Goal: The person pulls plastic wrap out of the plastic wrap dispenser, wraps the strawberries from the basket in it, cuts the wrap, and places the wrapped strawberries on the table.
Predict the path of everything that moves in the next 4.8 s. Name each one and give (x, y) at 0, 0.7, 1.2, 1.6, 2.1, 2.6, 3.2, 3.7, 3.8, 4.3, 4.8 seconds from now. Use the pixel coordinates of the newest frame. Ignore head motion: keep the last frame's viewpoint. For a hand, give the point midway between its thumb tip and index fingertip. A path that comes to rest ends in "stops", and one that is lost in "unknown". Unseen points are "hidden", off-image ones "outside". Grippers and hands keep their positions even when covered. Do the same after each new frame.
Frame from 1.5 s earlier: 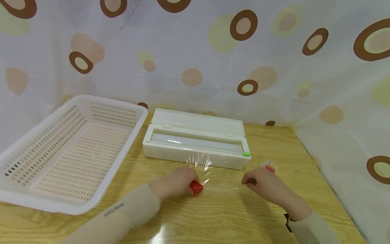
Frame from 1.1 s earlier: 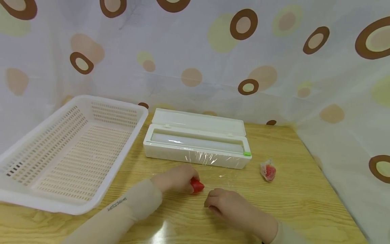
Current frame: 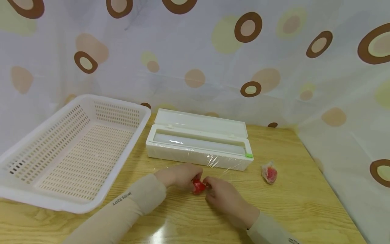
red strawberry: (198, 186) (196, 185) (196, 184) (198, 182) (200, 177) (201, 174) (202, 169) (203, 166) (202, 165) stops
sheet of clear plastic wrap: (205, 171) (204, 170) (203, 168) (203, 167) (202, 165) (201, 164) (202, 163) (203, 160) stops
left hand: (200, 183) (201, 181) (199, 177) (193, 173) (199, 171) (203, 173) (203, 165) (198, 162) stops
right hand: (209, 186) (201, 183) (201, 181) (202, 181) (204, 175) (205, 173) (207, 171) (209, 169) (212, 168) (218, 168) (215, 162)

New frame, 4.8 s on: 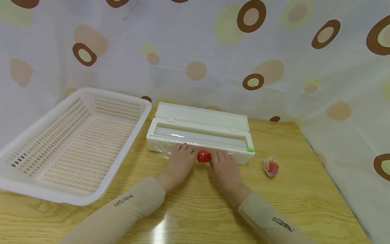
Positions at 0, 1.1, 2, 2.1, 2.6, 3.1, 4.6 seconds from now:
left hand: (198, 154) (200, 149) (202, 151) (201, 151) (201, 153) (201, 153) (254, 151)
right hand: (216, 156) (220, 155) (236, 154) (238, 154) (241, 164) (245, 161) (250, 161)

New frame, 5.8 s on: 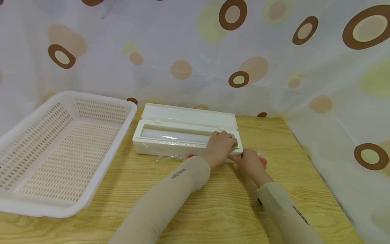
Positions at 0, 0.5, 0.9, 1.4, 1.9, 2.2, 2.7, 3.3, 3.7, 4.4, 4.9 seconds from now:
sheet of clear plastic wrap: (183, 154) (183, 154) (181, 155) (180, 154) (177, 154) (203, 160) (200, 160) (198, 160) stops
green sliding cutter: (236, 147) (234, 147) (228, 146) (222, 145) (215, 145) (207, 143) (200, 143) (194, 143) (193, 142) (190, 142) (186, 142)
left hand: (238, 147) (237, 147) (231, 146) (225, 145) (220, 145) (212, 144) (205, 143) (200, 143) (201, 143) (198, 142) (193, 142)

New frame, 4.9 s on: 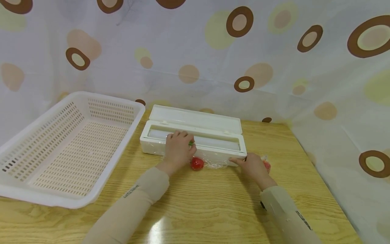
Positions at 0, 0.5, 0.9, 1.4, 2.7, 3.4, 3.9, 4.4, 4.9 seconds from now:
green sliding cutter: (191, 144) (183, 143) (174, 142) (172, 141) (163, 139) (154, 138) (153, 137) stops
left hand: (198, 143) (191, 143) (184, 142) (181, 141) (171, 139) (164, 137) (160, 135) (173, 141) (178, 150)

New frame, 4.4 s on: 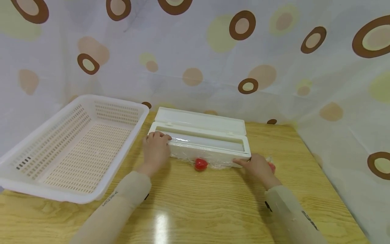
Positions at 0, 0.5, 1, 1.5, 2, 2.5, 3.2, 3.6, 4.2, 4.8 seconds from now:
red strawberry: (201, 164) (201, 164) (202, 167) (208, 168) (208, 168) (204, 168) (199, 159) (201, 160) (205, 162) (203, 158)
sheet of clear plastic wrap: (202, 162) (202, 164) (204, 168) (209, 170) (204, 169) (203, 169) (197, 157) (199, 158) (204, 159) (204, 156)
left hand: (175, 141) (180, 151) (180, 163) (183, 165) (190, 167) (204, 169) (208, 159) stops

